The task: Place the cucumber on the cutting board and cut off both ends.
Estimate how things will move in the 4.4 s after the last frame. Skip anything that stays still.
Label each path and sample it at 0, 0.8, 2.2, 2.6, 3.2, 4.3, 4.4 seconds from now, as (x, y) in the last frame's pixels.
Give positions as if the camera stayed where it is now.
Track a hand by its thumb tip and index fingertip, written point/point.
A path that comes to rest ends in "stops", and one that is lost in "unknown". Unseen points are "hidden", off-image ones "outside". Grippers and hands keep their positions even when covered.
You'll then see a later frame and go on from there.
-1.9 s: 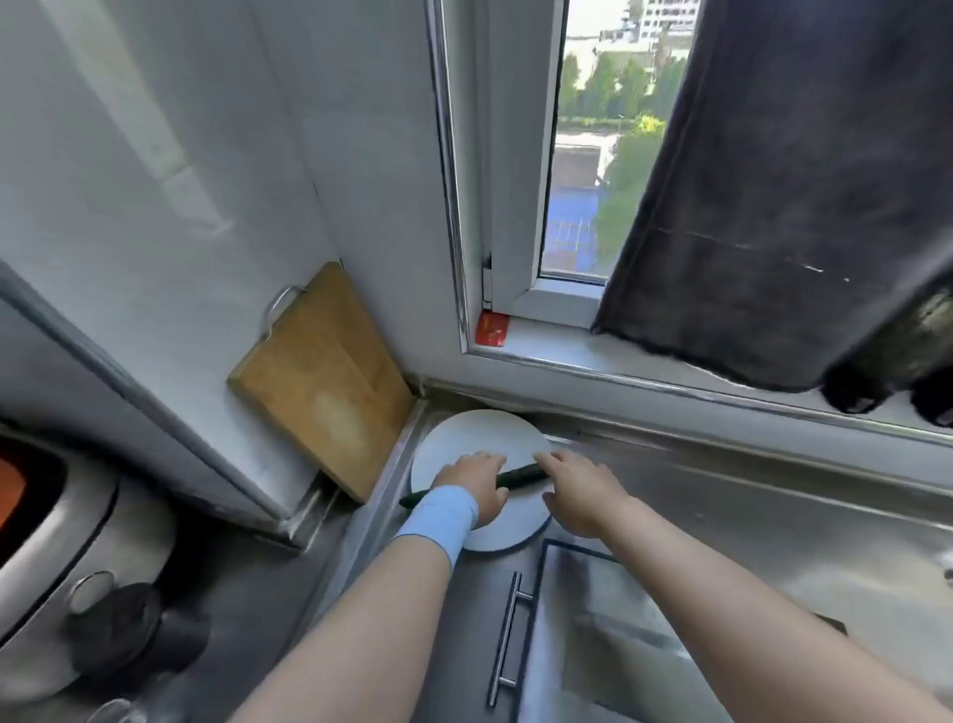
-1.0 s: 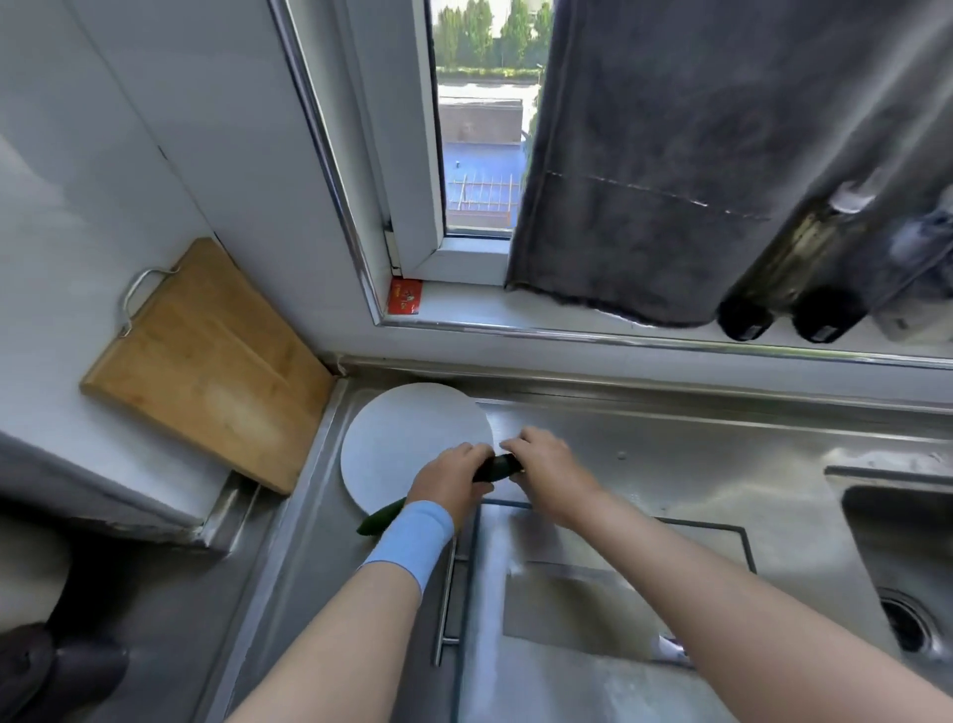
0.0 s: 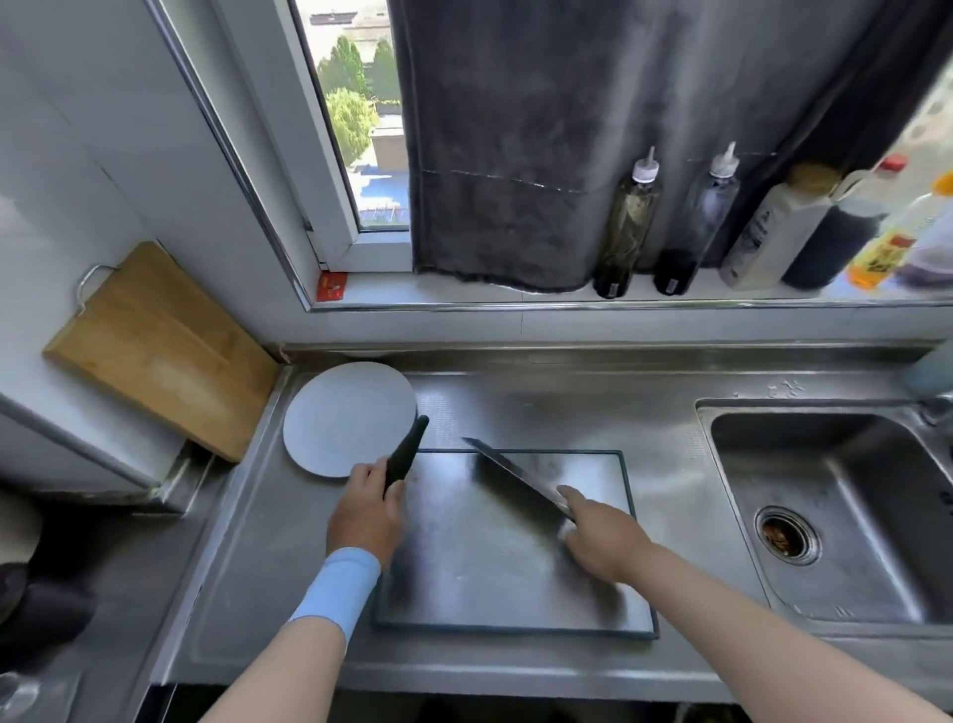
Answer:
long green cucumber: (375, 499) (453, 529) (451, 534) (451, 531) hidden (433, 543) (454, 555)
steel cleaver: (521, 476) (511, 472) (487, 473) (494, 476) (522, 433) (514, 439) (524, 440)
small cucumber end tip: hidden hidden hidden hidden (489, 460) (414, 464) (414, 464)
left hand: (393, 480)/(390, 464) (479, 506)/(486, 484) (480, 504)/(485, 495) (483, 501)/(488, 491) (490, 457)/(493, 456) (475, 518)/(470, 500) (488, 503)/(478, 490)
right hand: (572, 525)/(558, 484) (548, 505)/(535, 504) (521, 496)/(527, 511) (530, 501)/(531, 520) (552, 462)/(550, 478) (548, 472)/(550, 494) (559, 474)/(561, 496)

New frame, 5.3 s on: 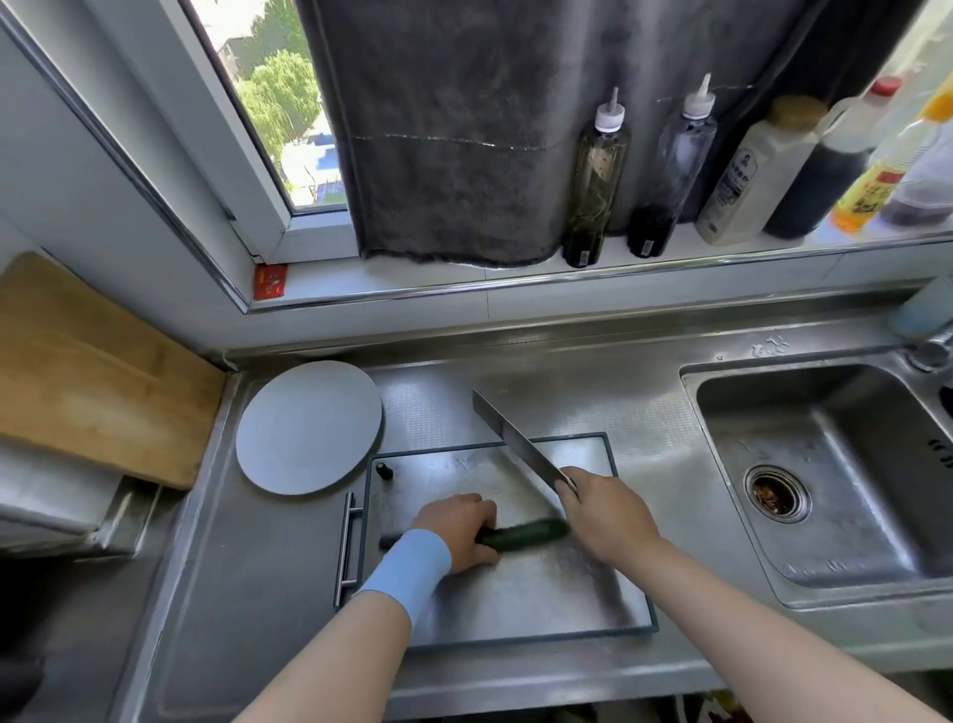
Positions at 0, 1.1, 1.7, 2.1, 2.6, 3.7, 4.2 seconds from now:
long green cucumber: (474, 540) (437, 542) (435, 543) (439, 532) hidden (426, 549) (423, 545)
steel cleaver: (523, 444) (486, 474) (485, 458) (495, 434) (505, 417) (450, 419) (501, 434)
small cucumber end tip: hidden hidden hidden (492, 464) (491, 448) (388, 461) (390, 462)
left hand: (496, 551)/(487, 526) (484, 488)/(493, 460) (483, 492)/(488, 472) (493, 487)/(482, 459) (492, 449)/(490, 447) (399, 463)/(391, 446) (465, 523)/(465, 501)
right hand: (563, 478)/(567, 496) (540, 502)/(533, 494) (533, 482)/(542, 503) (537, 464)/(543, 490) (544, 449)/(543, 466) (489, 448)/(491, 468) (543, 468)/(551, 495)

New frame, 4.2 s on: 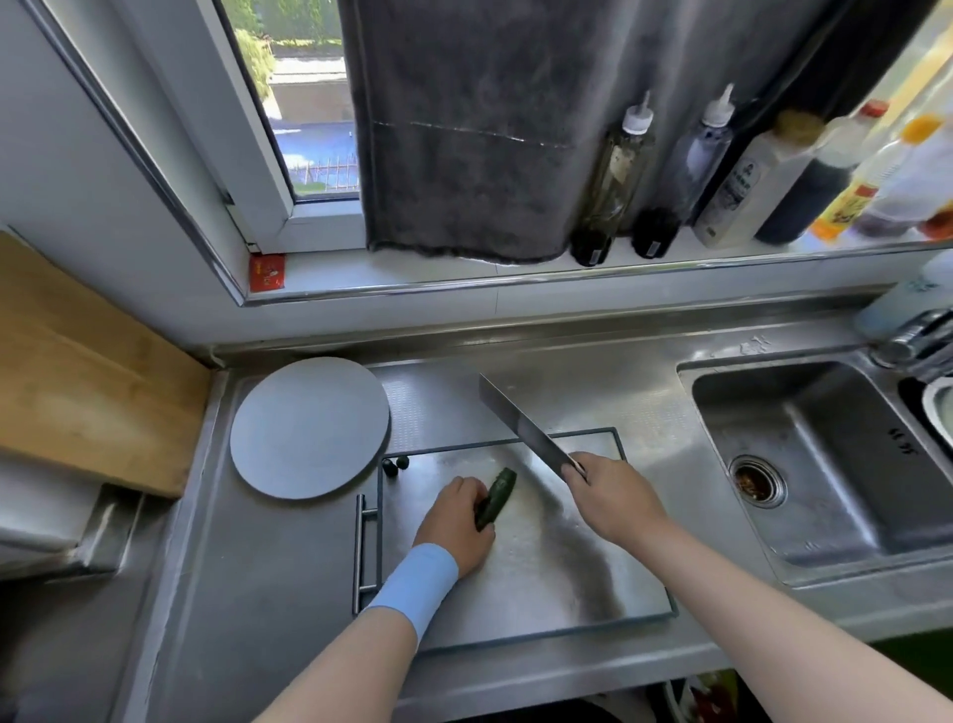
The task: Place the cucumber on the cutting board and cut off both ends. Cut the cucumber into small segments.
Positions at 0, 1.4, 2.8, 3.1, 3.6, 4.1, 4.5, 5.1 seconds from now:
long green cucumber: (453, 546) (497, 522) (499, 516) stops
steel cleaver: (529, 431) (523, 449) (526, 470) (537, 462) (507, 470) (499, 483) stops
left hand: (490, 521)/(488, 499) (523, 501)/(523, 491) (516, 516)/(517, 496) (512, 515)/(510, 504) (495, 518)/(494, 518) (492, 514)/(489, 520) (491, 513)/(487, 521) (469, 550)/(465, 536)
right hand: (572, 463)/(582, 490) (571, 481)/(559, 481) (573, 506)/(572, 520) (579, 493)/(583, 516) (550, 503)/(547, 521) (543, 518)/(542, 533) stops

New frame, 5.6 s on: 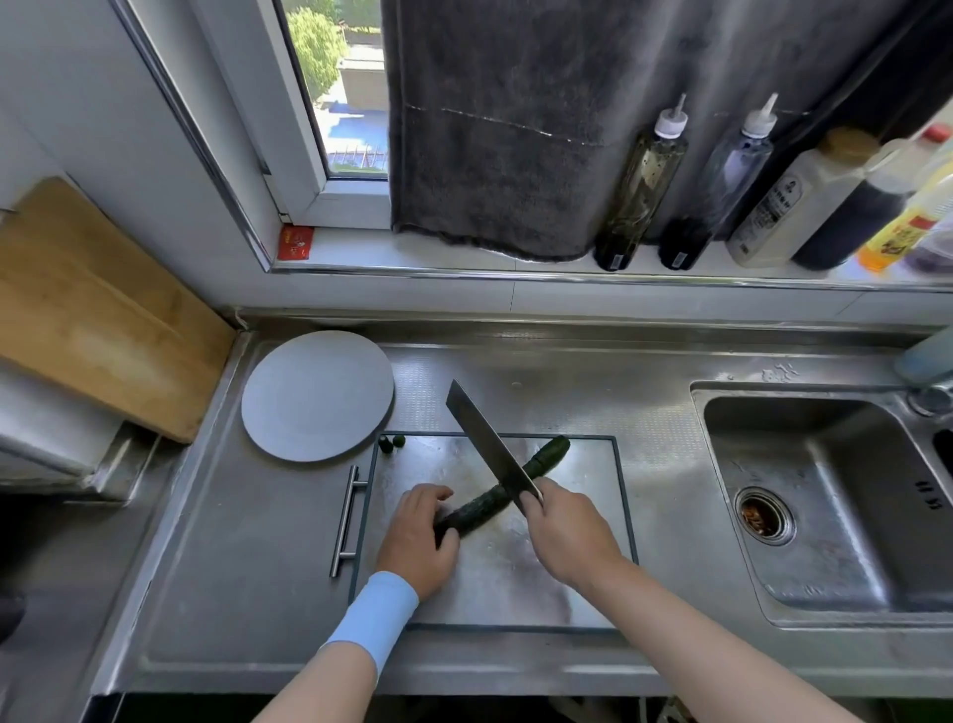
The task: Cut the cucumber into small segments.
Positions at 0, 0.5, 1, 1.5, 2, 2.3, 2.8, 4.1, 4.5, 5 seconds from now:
long green cucumber: (488, 502) (484, 507) (484, 501) (484, 497) (513, 480) (513, 480) (520, 477) (536, 466) stops
steel cleaver: (493, 444) (462, 485) (459, 484) (458, 488) (464, 443) (502, 418) (520, 410) (451, 497) (443, 492) (429, 485)
tapered cucumber segment: hidden hidden hidden hidden (430, 484) (444, 449) (439, 437) stops
left hand: (451, 528)/(453, 498) (451, 533)/(454, 523) (450, 529)/(452, 520) (451, 533)/(451, 523) (434, 491)/(438, 471) (437, 450)/(454, 431) (500, 514)/(494, 480) (440, 544)/(449, 525) (440, 535)/(444, 526) (442, 525)/(447, 521)
right hand: (528, 490)/(523, 508) (498, 530)/(499, 548) (496, 529)/(502, 548) (493, 532)/(499, 551) (497, 489)/(496, 512) (534, 459)/(540, 487) (551, 448)/(553, 470) (495, 522)/(510, 545) (487, 523)/(499, 541) (474, 517)/(487, 533)

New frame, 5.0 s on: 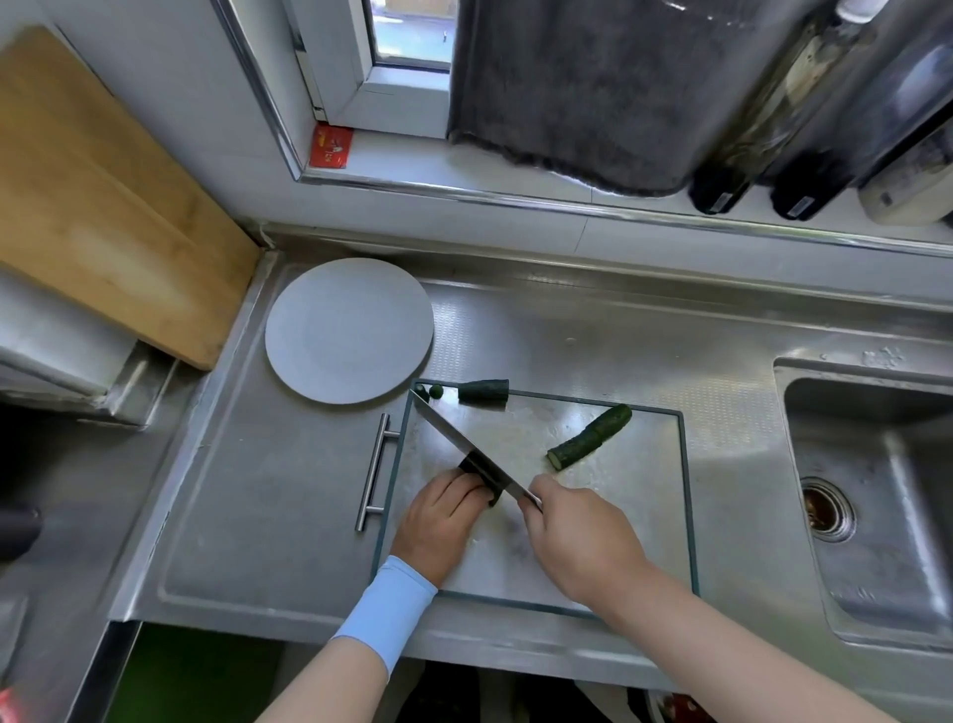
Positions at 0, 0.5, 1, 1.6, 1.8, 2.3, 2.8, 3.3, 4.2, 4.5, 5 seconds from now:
steel cleaver: (474, 450) (473, 459) (470, 456) (464, 453) (459, 454) (458, 449) (471, 442) (506, 424) (499, 486) (538, 398) (545, 380)
short cucumber segment: (481, 476) (480, 479) (479, 479) (479, 479) (479, 481) (479, 481) (482, 485) (451, 477) (448, 477) (448, 477) (452, 469)
cucumber segment half: hidden hidden hidden hidden hidden hidden hidden hidden (420, 397) (424, 435) (453, 451)
left hand: (481, 492)/(487, 489) (481, 496)/(487, 488) (479, 496)/(485, 489) (478, 493)/(484, 488) (480, 494)/(487, 488) (478, 495)/(485, 491) (485, 497)/(491, 487) (449, 465)/(454, 460) (420, 411)/(426, 404) (426, 446)/(429, 425) (445, 484)/(455, 451)
right hand: (524, 492)/(536, 511) (525, 501)/(540, 522) (526, 494)/(539, 513) (527, 496)/(533, 507) (524, 495)/(528, 503) (506, 489)/(518, 504) (515, 476)/(537, 502) (556, 460)/(568, 485) (583, 494)/(570, 475) (601, 446)/(610, 474) (595, 433)/(609, 461)

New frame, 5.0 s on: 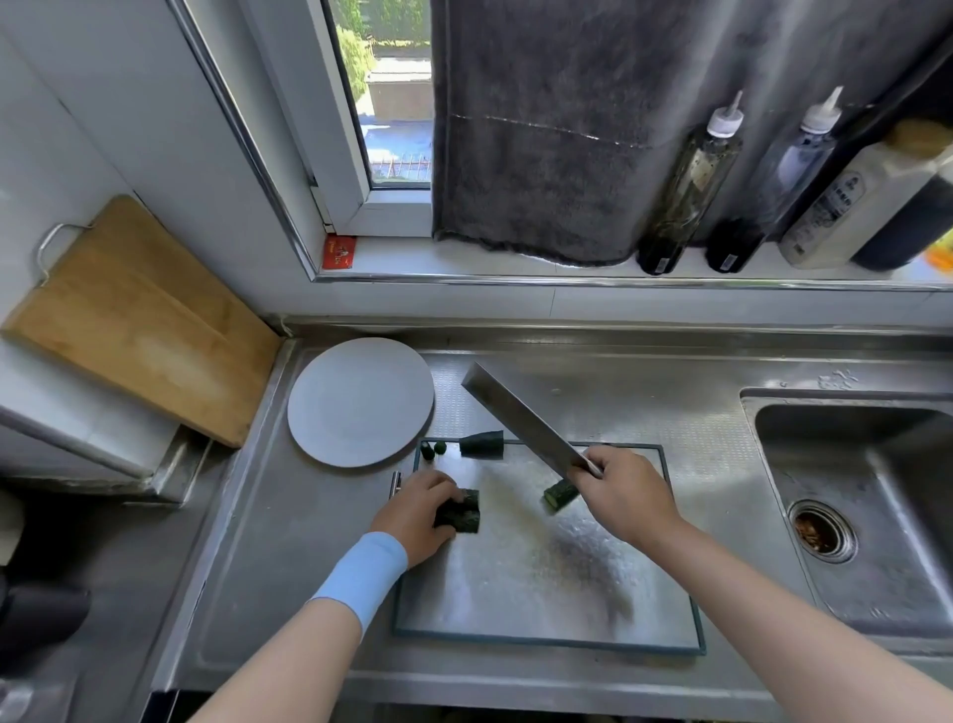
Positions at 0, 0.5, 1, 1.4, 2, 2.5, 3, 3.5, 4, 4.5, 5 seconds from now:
steel cleaver: (529, 425) (577, 394) (560, 406) (532, 422) (492, 487) (486, 496) (481, 498) (470, 497) stops
tapered cucumber segment: (481, 444) (481, 444) (487, 444) (490, 463) (482, 527) (487, 512) (485, 514) (481, 518) stops
short cucumber segment: (459, 516) (538, 471) stops
cucumber segment half: (459, 499) (536, 459) stops
left hand: (454, 530)/(460, 499) (537, 481)/(538, 455) (492, 453)/(497, 426) (486, 467)/(486, 450) (469, 542)/(482, 517) (483, 538)/(488, 522) (486, 543)/(492, 526) (484, 541)/(492, 524) stops
right hand: (577, 466)/(590, 490) (618, 448)/(629, 469) (600, 453)/(601, 467) (574, 467)/(588, 489) (551, 518)/(557, 538) (546, 526)/(550, 541) (539, 522)/(542, 540) (526, 523)/(530, 540) stops

